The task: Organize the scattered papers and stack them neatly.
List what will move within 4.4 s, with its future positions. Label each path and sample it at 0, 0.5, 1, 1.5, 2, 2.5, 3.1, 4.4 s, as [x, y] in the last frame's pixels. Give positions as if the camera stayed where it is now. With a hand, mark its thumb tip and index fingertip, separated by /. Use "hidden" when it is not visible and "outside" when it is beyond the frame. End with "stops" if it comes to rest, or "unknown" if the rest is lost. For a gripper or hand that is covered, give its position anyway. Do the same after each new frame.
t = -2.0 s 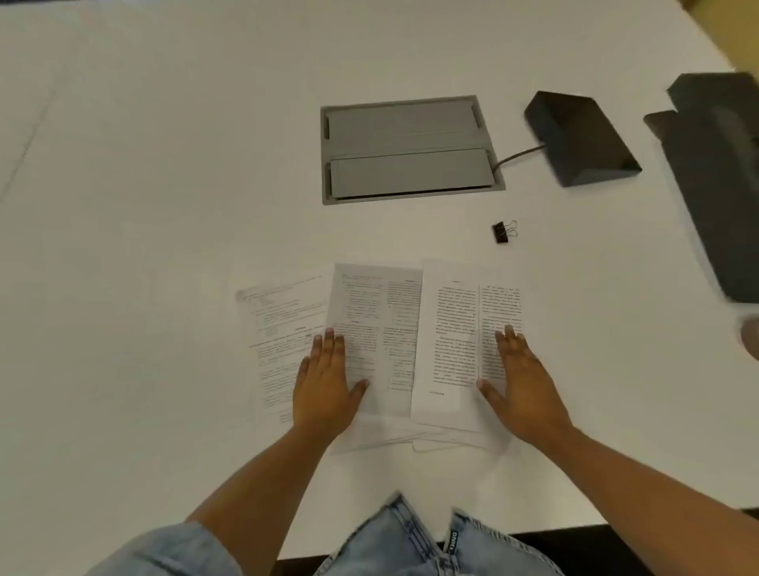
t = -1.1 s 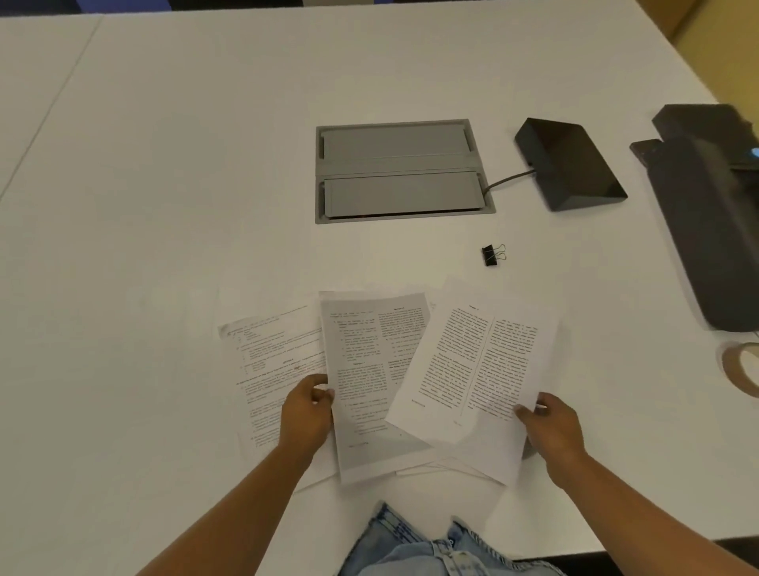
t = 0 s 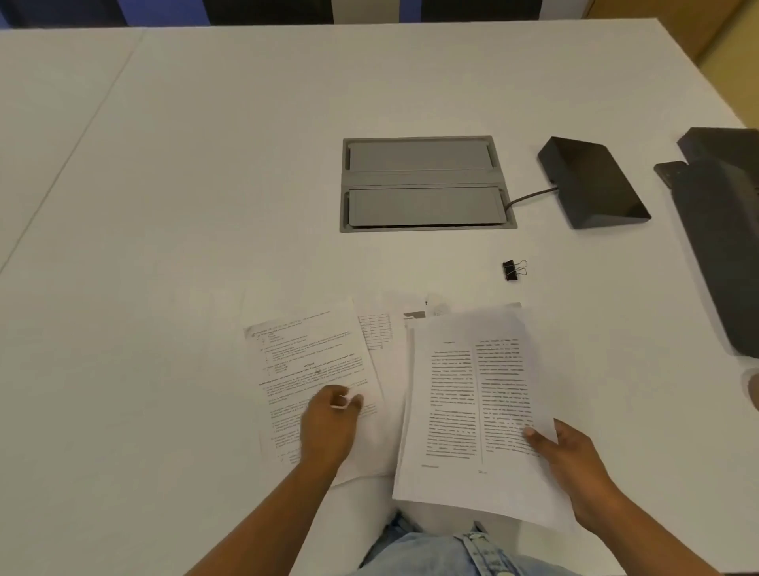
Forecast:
white two-column text sheets: [477, 410] [503, 416] [510, 434] [532, 448] [527, 445] [522, 437] [531, 415] hidden
exam question sheets: [308, 380] [308, 410] [352, 421] [364, 424] [361, 413] [369, 405] [357, 380] [464, 357]
left hand: [358, 394]/[349, 391] [306, 410]/[229, 432] [318, 421]/[304, 416] [345, 411]/[294, 400] [303, 389]/[314, 401] [324, 385]/[324, 384] [299, 348]/[316, 347] [415, 353]/[403, 329]
right hand: [525, 427]/[518, 418] [547, 436]/[544, 424] [558, 454]/[557, 440] [585, 472]/[584, 458] [578, 470]/[577, 457] [574, 463]/[573, 448] [580, 436]/[575, 422] [509, 378]/[508, 357]

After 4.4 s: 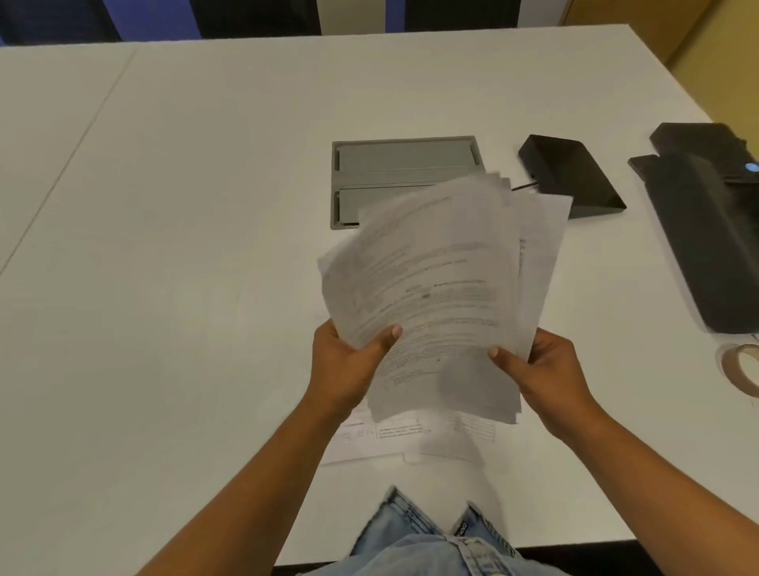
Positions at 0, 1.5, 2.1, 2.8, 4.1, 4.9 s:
exam question sheets: [433, 303] [478, 375] [528, 372] [530, 374] [532, 379] [525, 371]
chemistry diagram sheets: [374, 437] [374, 437] [371, 373] [385, 370] [392, 368] [386, 371]
left hand: [400, 325]/[389, 305] [407, 346]/[395, 335] [345, 412]/[309, 396] [339, 396]/[330, 379] [355, 380]/[362, 395] [347, 370]/[342, 363]
right hand: [489, 349]/[487, 328] [522, 399]/[518, 385] [558, 410]/[559, 396] [556, 412]/[561, 400] [554, 407]/[562, 402] [553, 410]/[558, 394]

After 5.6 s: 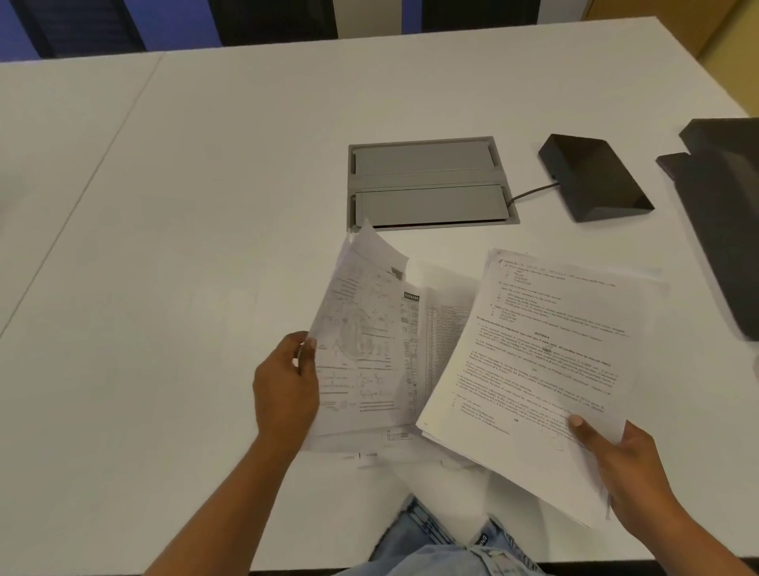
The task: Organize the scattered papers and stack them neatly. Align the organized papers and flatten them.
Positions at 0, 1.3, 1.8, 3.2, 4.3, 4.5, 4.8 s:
exam question sheets: [541, 378] [557, 333] [544, 313] hidden hidden hidden hidden
chemistry diagram sheets: [362, 344] [409, 347] [437, 397] [450, 342] [463, 336] [465, 340] [462, 333]
left hand: [307, 337]/[311, 334] [329, 350]/[329, 349] [375, 356]/[372, 345] [391, 296]/[393, 279] [416, 328]/[393, 286] [421, 331]/[405, 288] [417, 335]/[409, 305]
right hand: [569, 415]/[575, 401] [526, 400]/[524, 387] [541, 371]/[517, 370] [508, 351]/[496, 346] [492, 345]/[505, 311] [494, 346]/[500, 309] [483, 350]/[491, 315]

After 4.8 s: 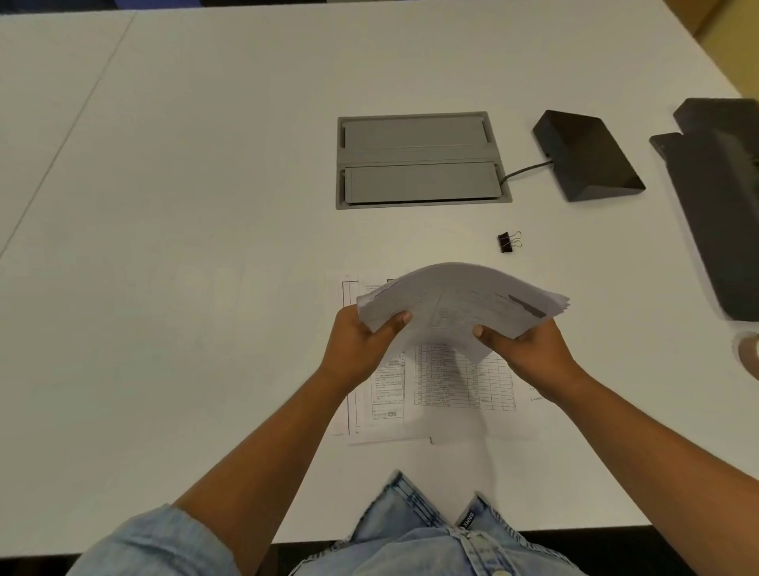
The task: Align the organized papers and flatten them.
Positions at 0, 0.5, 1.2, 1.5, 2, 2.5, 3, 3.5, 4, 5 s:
chemistry diagram sheets: [453, 309] [451, 297] [414, 331] [321, 338] [300, 356] [287, 351] [273, 367] [280, 362] [290, 357] [292, 357]
printed table list sheets: [467, 386] [467, 386] [467, 386] [467, 386] [461, 351] [437, 337] [415, 350] [451, 349] [452, 349] [477, 341]
left hand: [408, 311]/[400, 281] [410, 328]/[398, 304] [356, 350]/[364, 348] [287, 360]/[292, 359] [270, 392]/[274, 380] [257, 380]/[260, 378] [237, 397]/[247, 396] [243, 390]/[250, 387] [255, 385]/[259, 380] [254, 385]/[259, 379]
right hand: [474, 326]/[483, 291] [467, 341]/[471, 313] [478, 333]/[457, 332] [493, 348]/[510, 343] [488, 379]/[522, 377] [467, 361]/[470, 348] [433, 377]/[478, 360] [491, 369]/[501, 365] [483, 374]/[493, 374] [511, 367]/[513, 353]

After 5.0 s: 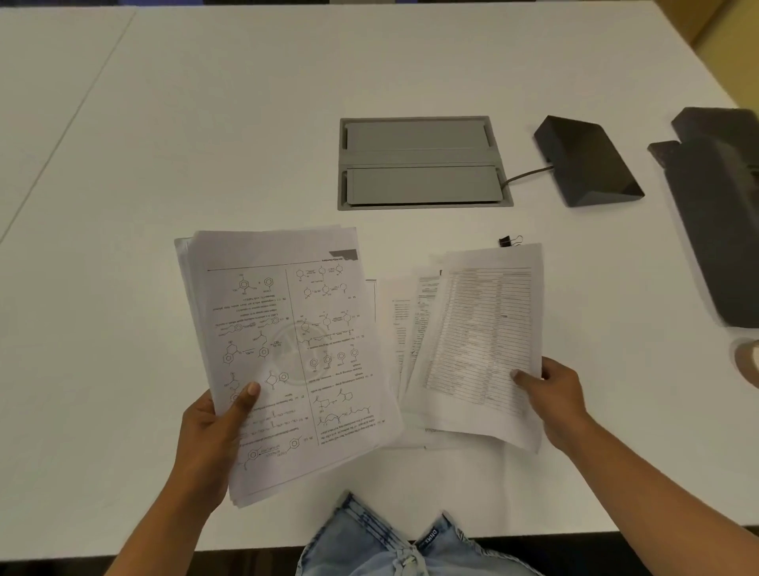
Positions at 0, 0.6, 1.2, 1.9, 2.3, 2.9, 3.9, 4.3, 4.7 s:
chemistry diagram sheets: [294, 359] [323, 353] hidden hidden hidden hidden hidden hidden hidden
printed table list sheets: [482, 344] [476, 328] [432, 307] [456, 330] [447, 325] [449, 327] [328, 369] [326, 362] [320, 362]
eye diagram sheets: hidden hidden [446, 423] [446, 423] [446, 423] [446, 423] [448, 368] [468, 365] [495, 371]
left hand: [256, 386]/[261, 380] [325, 370]/[327, 354] [370, 357]/[375, 320] [396, 325]/[379, 293] [405, 326]/[400, 289] [398, 316]/[403, 295] [281, 386]/[287, 376] [285, 382]/[288, 368] [281, 381]/[283, 366]
right hand: [512, 371]/[514, 357] [507, 369]/[501, 340] [470, 349]/[472, 314] [473, 340]/[478, 312] [461, 352]/[468, 318] [482, 346]/[467, 331] [462, 409]/[502, 393] [487, 411]/[499, 409] [523, 416]/[550, 409]

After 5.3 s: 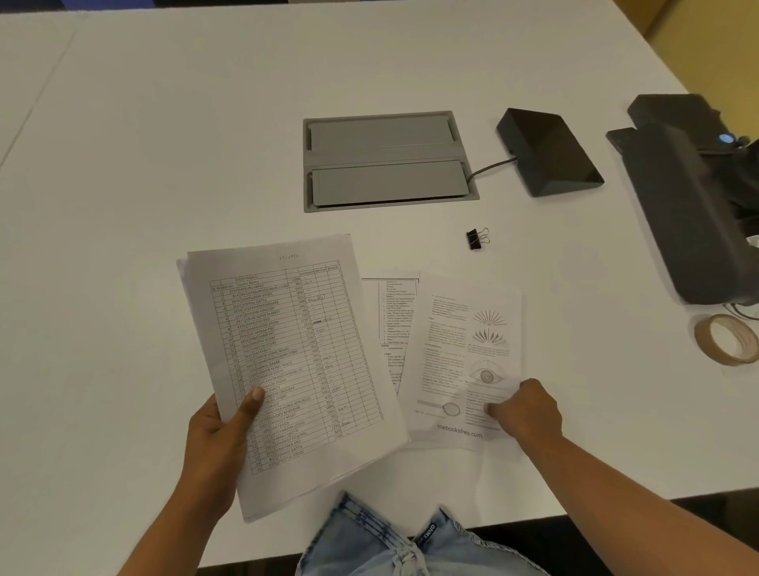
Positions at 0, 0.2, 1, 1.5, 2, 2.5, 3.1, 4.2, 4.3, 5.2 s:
printed table list sheets: [294, 368] [296, 369] [301, 365] [316, 363] [317, 361] hidden hidden hidden hidden hidden
eye diagram sheets: [463, 366] [462, 365] [512, 328] [549, 305] [521, 275] [402, 326] [392, 274] [402, 307] [402, 312] [399, 315]
left hand: [260, 388]/[262, 376] [260, 387]/[263, 375] [265, 382]/[268, 371] [279, 378]/[281, 367] [297, 365]/[306, 355] [322, 344]/[334, 326] [332, 265]/[327, 248] [359, 304]/[348, 285] [362, 311]/[350, 287] [360, 337]/[362, 324]
right hand: [480, 406]/[511, 397] [480, 405]/[493, 404] [561, 359]/[550, 347] [612, 331]/[604, 316] [567, 343]/[554, 325] [454, 362]/[444, 336] [451, 327]/[444, 301] [443, 312]/[447, 280] [437, 322]/[441, 291] [437, 341]/[428, 329]

